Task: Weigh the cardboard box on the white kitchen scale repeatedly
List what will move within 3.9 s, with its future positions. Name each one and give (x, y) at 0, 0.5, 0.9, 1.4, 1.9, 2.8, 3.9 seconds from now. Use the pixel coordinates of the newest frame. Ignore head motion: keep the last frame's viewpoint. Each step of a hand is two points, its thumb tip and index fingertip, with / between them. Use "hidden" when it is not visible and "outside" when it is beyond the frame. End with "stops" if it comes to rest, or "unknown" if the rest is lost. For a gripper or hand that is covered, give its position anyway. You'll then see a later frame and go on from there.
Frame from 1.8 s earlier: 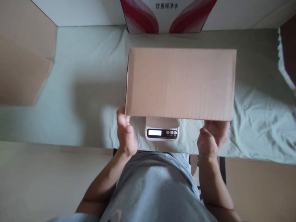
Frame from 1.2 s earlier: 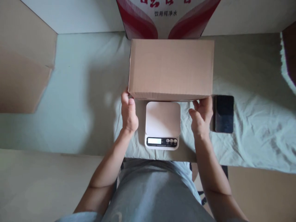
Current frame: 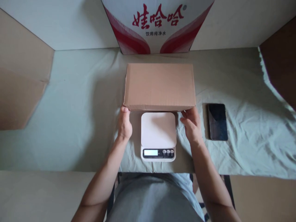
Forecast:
brown cardboard box: (160, 86) (175, 96) (164, 123) (163, 126) (164, 125) (174, 75) (161, 85)
left hand: (123, 109)/(132, 104) (113, 137)/(122, 119) (114, 155)/(119, 136) (111, 159)/(116, 139) (111, 156)/(117, 137) (114, 126)/(114, 106) (125, 113)/(127, 106)
right hand: (181, 119)/(183, 104) (200, 140)/(209, 125) (192, 158)/(198, 142) (192, 159)/(200, 141) (194, 156)/(203, 137) (194, 132)/(206, 116) (184, 117)/(188, 106)

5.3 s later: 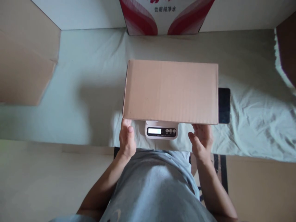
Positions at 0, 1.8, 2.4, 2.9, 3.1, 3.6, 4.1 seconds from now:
brown cardboard box: (171, 92) (170, 92) (173, 49) (166, 63) (166, 64) (170, 58) (177, 86)
right hand: (189, 132)/(194, 120) (189, 128)/(197, 116) (187, 100)/(194, 83) (183, 99)/(188, 85) (183, 99)/(189, 84) (184, 98)/(191, 82) (191, 129)/(198, 117)

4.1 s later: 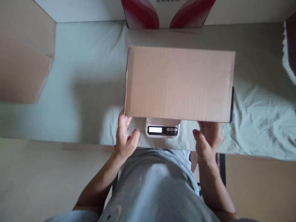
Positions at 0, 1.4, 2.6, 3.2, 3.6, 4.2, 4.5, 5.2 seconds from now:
brown cardboard box: (179, 84) (171, 96) (167, 62) (168, 62) (169, 60) (178, 79) (170, 95) (171, 95)
left hand: (139, 128)/(132, 107) (132, 127)/(126, 113) (142, 89)/(134, 76) (138, 94)/(129, 82) (142, 94)/(135, 79) (137, 123)/(134, 107) (136, 131)/(133, 118) (132, 128)/(127, 113)
right hand: (193, 129)/(201, 116) (191, 127)/(195, 118) (186, 94)/(190, 81) (188, 98)/(193, 83) (186, 96)/(193, 81) (196, 124)/(206, 112) (190, 133)/(197, 122) (188, 128)/(189, 124)

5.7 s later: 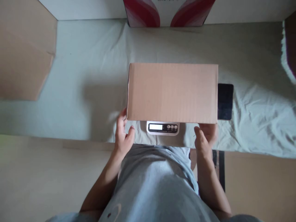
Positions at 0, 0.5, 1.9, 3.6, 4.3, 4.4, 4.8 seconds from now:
brown cardboard box: (173, 93) (184, 68) (171, 59) (171, 59) (172, 93) (172, 93) (183, 74)
left hand: (133, 126)/(126, 109) (140, 114)/(130, 92) (140, 93)/(132, 76) (135, 124)/(128, 107) (133, 123)/(130, 110) (131, 124)/(129, 112) (136, 116)/(136, 104)
right hand: (195, 126)/(203, 116) (204, 118)/(221, 99) (189, 95)/(196, 78) unknown

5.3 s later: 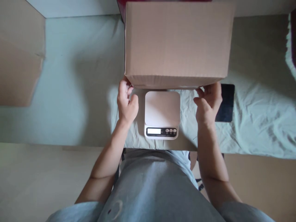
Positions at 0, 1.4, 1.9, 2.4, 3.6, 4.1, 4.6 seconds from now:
brown cardboard box: (178, 43) (170, 61) (170, 61) (170, 62) (170, 92) stops
left hand: (137, 91)/(133, 77) (138, 97)/(133, 82) (138, 99)/(133, 84) (139, 96)/(135, 79) (135, 131)/(127, 112) (131, 124)/(121, 109) (131, 125)/(126, 112)
right hand: (195, 98)/(203, 80) (186, 101)/(191, 85) (187, 100)/(191, 87) (188, 98)/(189, 84) (187, 130)/(191, 120) (188, 124)/(188, 122) (187, 124)/(187, 121)

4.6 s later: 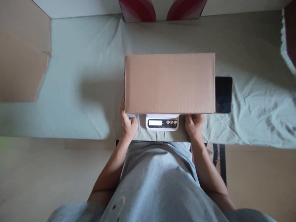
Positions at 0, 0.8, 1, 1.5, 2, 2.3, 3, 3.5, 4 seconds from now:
brown cardboard box: (170, 83) (173, 77) (178, 52) (170, 47) (166, 51) (166, 51) (179, 50) (170, 78) (171, 80)
left hand: (133, 118)/(128, 105) (136, 117)/(135, 106) (138, 102)/(134, 88) (141, 84)/(135, 69) (136, 89)/(127, 70) (135, 89)/(128, 72) (138, 100)/(134, 79) (136, 117)/(133, 99) (132, 112)/(122, 95)
right hand: (187, 116)/(187, 113) (192, 116)/(198, 106) (194, 104)/(202, 90) (185, 87)/(189, 72) (184, 89)/(190, 74) (184, 90)/(189, 74) (195, 100)/(204, 84) (189, 117)/(194, 108) (188, 115)/(191, 107)

